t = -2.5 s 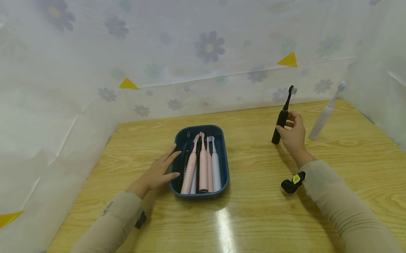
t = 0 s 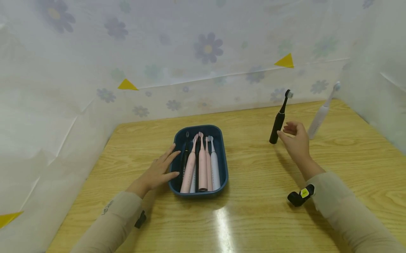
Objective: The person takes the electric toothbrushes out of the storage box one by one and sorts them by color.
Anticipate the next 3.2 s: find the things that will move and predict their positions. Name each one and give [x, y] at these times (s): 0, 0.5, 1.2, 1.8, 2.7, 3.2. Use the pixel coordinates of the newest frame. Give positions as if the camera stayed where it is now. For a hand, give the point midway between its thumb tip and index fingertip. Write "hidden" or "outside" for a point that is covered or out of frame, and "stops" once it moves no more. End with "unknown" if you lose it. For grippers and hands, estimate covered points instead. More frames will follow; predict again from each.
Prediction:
right hand: [284, 127] [273, 133] [250, 139] [234, 145] [211, 153] [202, 156]

